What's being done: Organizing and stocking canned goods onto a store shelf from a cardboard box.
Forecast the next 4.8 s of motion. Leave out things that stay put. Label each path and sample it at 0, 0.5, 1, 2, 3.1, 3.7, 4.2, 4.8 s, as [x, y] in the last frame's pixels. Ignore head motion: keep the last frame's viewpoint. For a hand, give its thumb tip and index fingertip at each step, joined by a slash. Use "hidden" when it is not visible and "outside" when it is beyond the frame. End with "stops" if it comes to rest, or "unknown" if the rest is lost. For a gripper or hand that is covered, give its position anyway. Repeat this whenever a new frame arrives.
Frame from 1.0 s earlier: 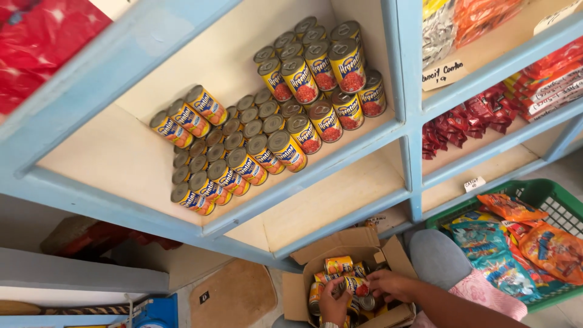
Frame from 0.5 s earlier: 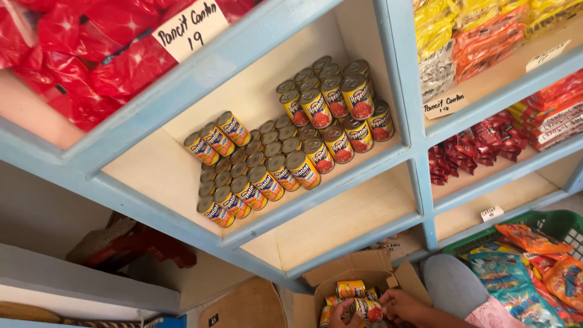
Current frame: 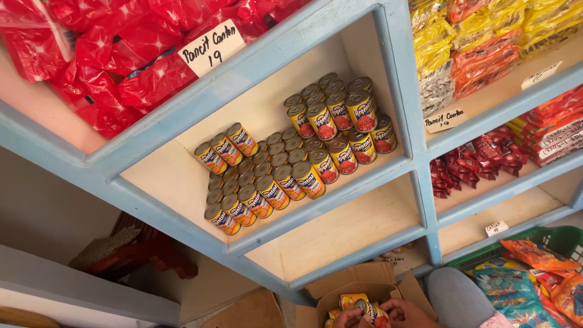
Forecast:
yellow Argentina can with red corned beef picture: [373, 315] [374, 297] [361, 226] [344, 131] [341, 124] stops
left hand: [367, 310]/[359, 304] [370, 300]/[362, 299] [358, 236]/[350, 232] [344, 136]/[336, 132] [339, 126]/[331, 120] [342, 127]/[331, 115] [356, 216]/[354, 211] [332, 319]/[327, 310]
right hand: [387, 325]/[381, 311] [385, 311]/[382, 291] [373, 245]/[374, 221] [357, 164]/[355, 147] [351, 170]/[351, 143] [350, 169]/[348, 145] [354, 169]/[349, 150] [355, 168]/[353, 149]

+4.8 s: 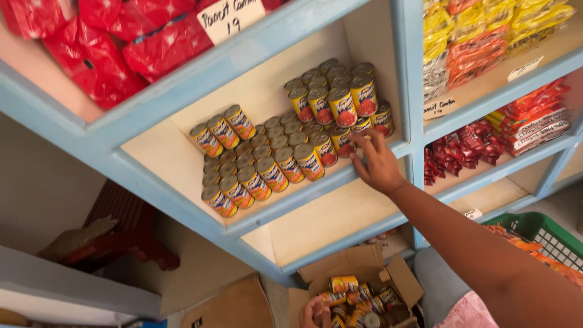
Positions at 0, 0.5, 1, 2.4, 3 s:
left hand: [324, 306]/[319, 297] [325, 291]/[322, 283] [334, 303]/[328, 291] [337, 306]/[313, 281] [354, 298]/[340, 290]
right hand: [353, 155]/[352, 136] [355, 241]/[345, 224] [366, 305]/[352, 283] [364, 296]/[357, 291] [362, 296]/[359, 293]

